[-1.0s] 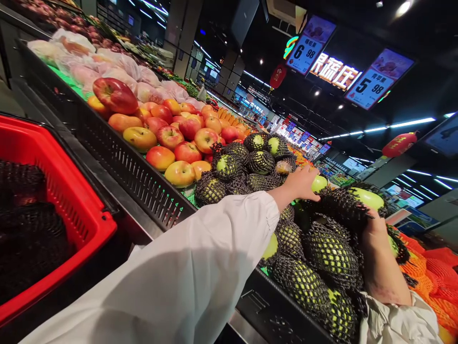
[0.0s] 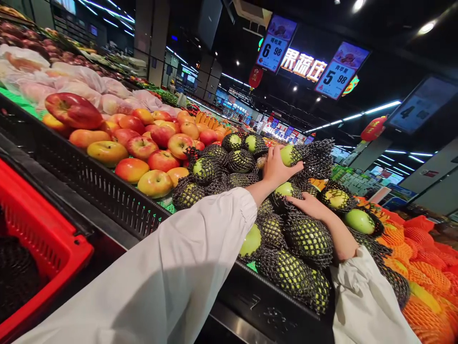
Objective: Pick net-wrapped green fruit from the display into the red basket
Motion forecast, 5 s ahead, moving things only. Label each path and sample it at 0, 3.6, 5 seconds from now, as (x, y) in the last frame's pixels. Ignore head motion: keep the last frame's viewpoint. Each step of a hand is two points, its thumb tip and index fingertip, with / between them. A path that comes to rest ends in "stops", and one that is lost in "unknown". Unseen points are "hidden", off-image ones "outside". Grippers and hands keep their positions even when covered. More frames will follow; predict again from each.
green fruit in black net: (292, 156) (296, 166) (293, 189)
left hand: (301, 164)/(286, 149) (303, 169)/(288, 154) (278, 186)/(286, 184)
right hand: (283, 197)/(284, 199) (371, 192)/(381, 194) (327, 187)/(333, 174)

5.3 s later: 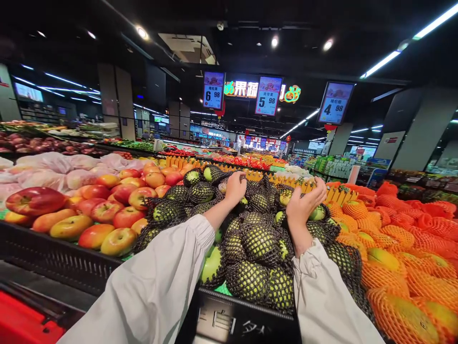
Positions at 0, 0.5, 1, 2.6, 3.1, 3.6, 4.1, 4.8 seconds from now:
green fruit in black net: (285, 198) (291, 197) (276, 180) (289, 198) stops
left hand: (242, 180)/(246, 175) (282, 206)/(294, 189) (278, 195)/(274, 174) (262, 195)/(262, 191) (256, 199)/(255, 192) (251, 200)/(252, 194) unknown
right hand: (301, 189)/(313, 177) (312, 193)/(326, 183) (315, 194)/(335, 183) (260, 209)/(259, 208) (262, 210)/(262, 202) (262, 210)/(260, 199) (260, 210)/(263, 191) (266, 216)/(264, 195)

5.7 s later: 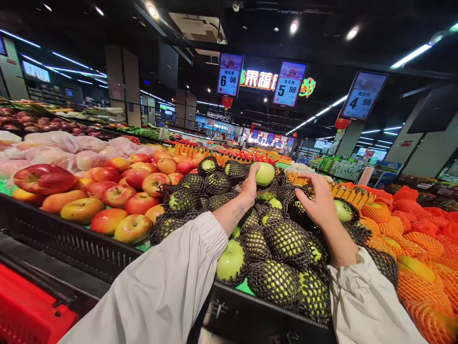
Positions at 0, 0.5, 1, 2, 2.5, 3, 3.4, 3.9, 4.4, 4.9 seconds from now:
green apple: (263, 174) (276, 184) (270, 177) (286, 188) (284, 192) (288, 191) (292, 185) (264, 174) (276, 186) (293, 193)
black foam net sleeve: (302, 200) (297, 182) (300, 188) (298, 191) (287, 193) (283, 192) (294, 184) (273, 178) (281, 187) (295, 194)
left hand: (259, 164)/(262, 168) (269, 168)/(277, 174) (267, 166)/(272, 174) (295, 190)/(287, 181) (288, 185)/(285, 185) (279, 174)/(272, 176) (292, 187)/(289, 184) (270, 185)/(258, 163) (267, 196)/(275, 184) (284, 195)/(293, 186)
right hand: (293, 191)/(295, 181) (302, 183)/(303, 192) (305, 186)/(306, 189) (278, 198)/(290, 182) (276, 197)/(283, 184) (280, 196)/(291, 180) (286, 196)/(287, 182) (304, 185)/(302, 182) (312, 185)/(309, 182) (314, 185)/(311, 182)

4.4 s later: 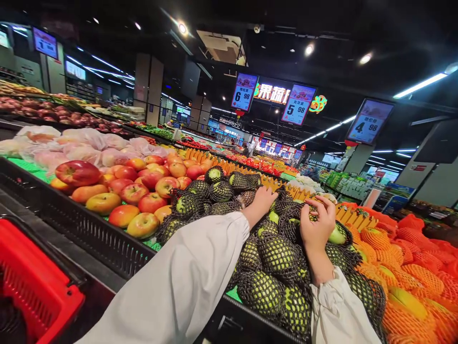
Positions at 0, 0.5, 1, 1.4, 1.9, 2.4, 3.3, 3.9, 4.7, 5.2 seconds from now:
green apple: (276, 200) (292, 208) hidden hidden hidden hidden hidden hidden hidden hidden
black foam net sleeve: (281, 202) (293, 210) hidden hidden hidden hidden hidden hidden hidden hidden
green apple: hidden hidden hidden hidden hidden hidden hidden hidden (281, 206) (284, 187)
left hand: (267, 208)/(275, 197) (283, 209)/(292, 201) (280, 195)/(283, 189) (279, 176)/(280, 174) (287, 212)/(301, 208) (271, 190)/(275, 174) (275, 217)/(282, 214) (290, 212)/(289, 206) (286, 206)/(276, 204) (288, 183)/(276, 187)

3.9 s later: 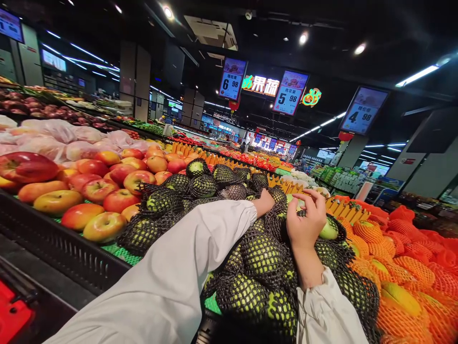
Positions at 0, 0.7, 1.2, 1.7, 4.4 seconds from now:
green apple: hidden (272, 200) (274, 181) (273, 179) hidden
left hand: (281, 207)/(281, 201) (276, 201)/(266, 199) (278, 176)/(265, 180) (263, 169)/(271, 181) unknown
right hand: (296, 198)/(293, 196) (296, 199)/(292, 196) (296, 199)/(293, 195) (267, 204)/(285, 178) unknown

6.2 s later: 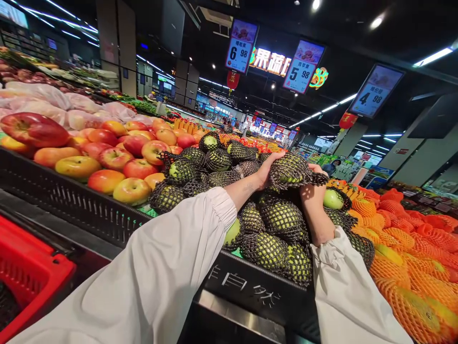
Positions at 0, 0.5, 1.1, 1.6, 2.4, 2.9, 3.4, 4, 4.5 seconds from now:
green fruit in black net: (334, 200) (334, 200) (334, 200) (334, 200) (334, 200) (334, 200) (328, 196) (402, 193) (346, 188)
green apple: (288, 172) (285, 165) (298, 172) (304, 169) (258, 148) (267, 161) stops
black foam net sleeve: (292, 172) (290, 166) (298, 173) (304, 169) (258, 148) (267, 161) stops
right hand: (306, 169)/(305, 168) (296, 172)/(298, 173) (287, 176)/(306, 158) (292, 174)/(325, 165) (339, 166)/(344, 165) (362, 167)/(369, 171) (311, 199)/(331, 192) (384, 190)/(402, 206) (328, 189)/(353, 187)

